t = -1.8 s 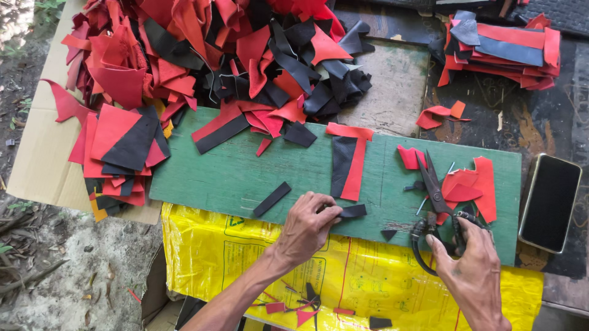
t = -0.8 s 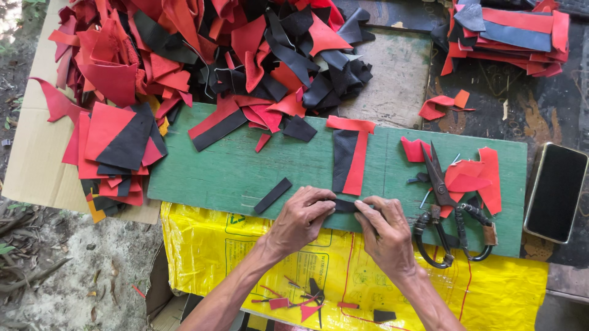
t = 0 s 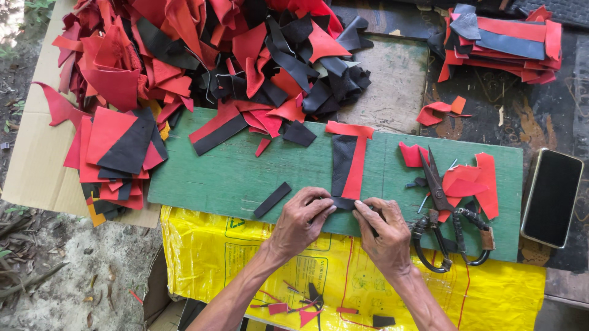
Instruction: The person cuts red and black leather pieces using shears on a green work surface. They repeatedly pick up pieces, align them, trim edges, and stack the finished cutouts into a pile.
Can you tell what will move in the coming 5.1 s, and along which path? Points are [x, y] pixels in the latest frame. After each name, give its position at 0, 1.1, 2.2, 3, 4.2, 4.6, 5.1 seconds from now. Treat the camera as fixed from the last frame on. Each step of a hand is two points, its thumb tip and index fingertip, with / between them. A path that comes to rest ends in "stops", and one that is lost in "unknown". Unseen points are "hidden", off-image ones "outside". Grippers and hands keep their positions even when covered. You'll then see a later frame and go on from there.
short black leather strip: [344, 203] [344, 205] [331, 212] [343, 196] [523, 32] [519, 33] [504, 24]
short red leather strip: [350, 131] [342, 128] [339, 127] [341, 127] outside outside outside
black and red tapered leather panel: [347, 166] [347, 166] [344, 166] [346, 163] outside [559, 16] [552, 20]
left hand: [332, 211]/[332, 203] [339, 203]/[318, 184] [326, 206]/[315, 210] [338, 193]/[334, 183] [520, 20]/outside [509, 24]/[504, 19] [497, 13]/outside
right hand: [357, 214]/[358, 201] [354, 137]/[351, 123] [348, 133]/[350, 121] [352, 135]/[353, 124] outside outside outside

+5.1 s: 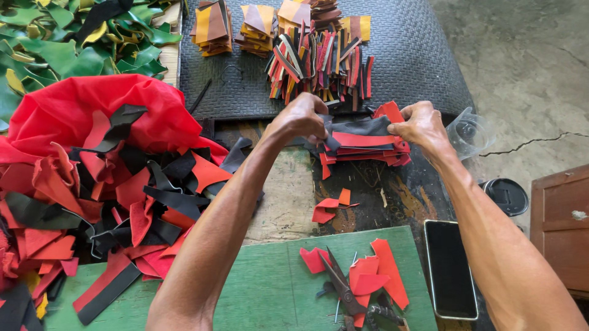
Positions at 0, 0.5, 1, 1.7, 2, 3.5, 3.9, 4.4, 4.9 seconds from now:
short red leather strip: [394, 117] [410, 116] [397, 126] [397, 125] [396, 126] hidden hidden hidden hidden
narrow red and black leather panel: [106, 289] [106, 289] [106, 289] [106, 289] [106, 289] [106, 289] [85, 281] [61, 313] [61, 313]
wide diagonal red and black leather panel: [13, 311] [13, 311] [13, 311] [13, 311] [13, 311] [13, 311] [13, 311] outside outside
left hand: [319, 135]/[324, 117] [319, 120]/[319, 110] [322, 129]/[324, 115] [322, 131]/[327, 116] [319, 131]/[329, 115] outside [69, 315]/[61, 298] outside outside
right hand: [390, 128]/[396, 122] [411, 117]/[410, 112] [402, 126]/[405, 119] [400, 126]/[405, 121] [398, 126]/[403, 122] [219, 307]/[213, 301] stops

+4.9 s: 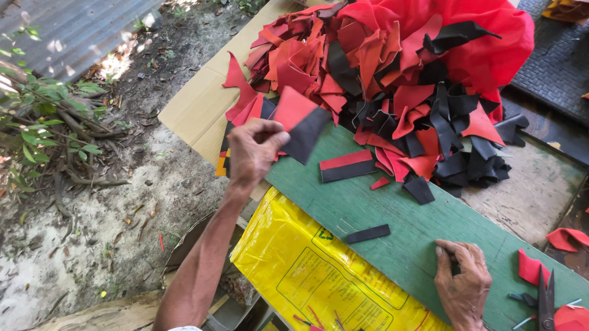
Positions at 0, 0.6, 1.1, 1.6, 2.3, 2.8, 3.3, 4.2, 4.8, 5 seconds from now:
wide diagonal red and black leather panel: [299, 124] [321, 171] stops
black leather panel with red stripe: hidden [286, 127] [286, 128] [299, 138] [297, 135] [428, 253] [439, 256] [443, 249] stops
crimson and black leather panel: hidden hidden [307, 120] [313, 148] [304, 142] stops
left hand: [287, 140]/[283, 132] [273, 145]/[263, 134] [272, 131]/[269, 126] [280, 142]/[276, 136] [284, 133]/[282, 129] [438, 247]/[458, 222] [425, 245]/[443, 225] [442, 250]/[458, 221] [436, 246]/[452, 222] [414, 234]/[426, 218]
right hand: [440, 250]/[442, 243] [440, 249]/[441, 242] [438, 251]/[440, 244] [441, 251]/[443, 244] [440, 252]/[442, 245] [481, 280]/[486, 272] [445, 302]/[463, 280] [448, 296]/[469, 271] [445, 292]/[466, 270] [445, 297]/[471, 274]

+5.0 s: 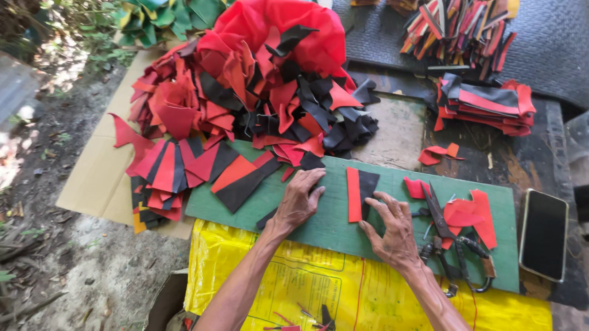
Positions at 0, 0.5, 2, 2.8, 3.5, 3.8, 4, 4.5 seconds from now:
black leather scrap: hidden hidden hidden [317, 99] [338, 126] [299, 85] [289, 93] [289, 93]
left hand: [323, 187]/[323, 170] [304, 171]/[299, 172] [304, 90]/[307, 88] [312, 91]/[307, 95] [331, 126]/[346, 116] [288, 82]/[294, 67] [299, 119]/[299, 115] [269, 144]/[278, 134]
right hand: [362, 223]/[369, 196] [384, 186]/[383, 177] [360, 191]/[367, 166] [362, 190]/[368, 165] [357, 190]/[363, 165] stops

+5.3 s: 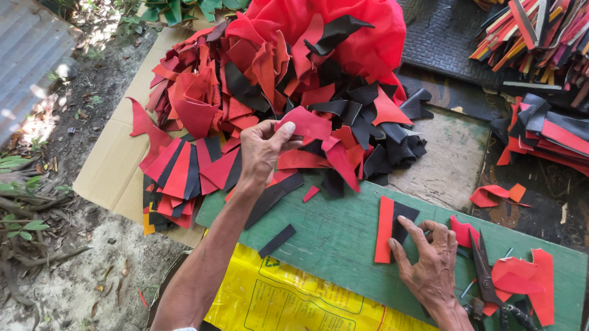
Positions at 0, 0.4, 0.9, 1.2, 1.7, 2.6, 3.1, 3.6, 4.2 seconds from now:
long angular red leather scrap: [300, 160] [306, 159] [298, 145] [385, 174] [412, 193] [410, 198] [411, 198] [411, 197] [410, 181]
left hand: [290, 123]/[294, 124] [302, 163]/[292, 142] [286, 165]/[288, 144] [381, 160]/[388, 151] [409, 188]/[420, 179] [402, 192]/[419, 183] [405, 192]/[423, 184] [406, 192]/[423, 182] [402, 172]/[418, 163]
right hand: [391, 245]/[402, 218] [391, 244]/[402, 218] [392, 245]/[404, 218] [392, 245]/[405, 218] [394, 244]/[407, 217] [416, 242]/[421, 227] [416, 244]/[417, 229] [408, 249]/[413, 227] [401, 252]/[409, 227]

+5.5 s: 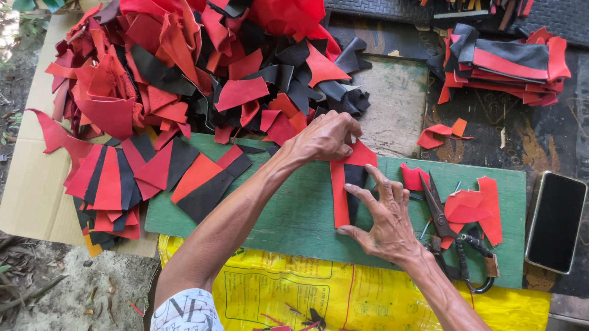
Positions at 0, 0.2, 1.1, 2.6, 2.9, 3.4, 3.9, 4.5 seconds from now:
metal shears: [445, 230] [445, 230] [445, 230] [445, 230] [445, 230] [445, 230] [445, 230] [466, 261]
long angular red leather scrap: [357, 154] [357, 154] [353, 153] [356, 154] [356, 152] [358, 153] [287, 168] [266, 176]
left hand: [346, 151]/[356, 135] [347, 152]/[351, 138] [329, 145]/[343, 137] [329, 153]/[338, 149] [333, 158]/[341, 148] [335, 165]/[339, 151] [270, 184]/[273, 168] [350, 215]/[339, 202]
right hand: [340, 234]/[347, 188] [341, 235]/[347, 187] [340, 234]/[347, 188] [338, 234]/[345, 188] [339, 235]/[345, 188] [350, 215]/[350, 185] [446, 269]/[455, 247] [470, 300]/[474, 276]

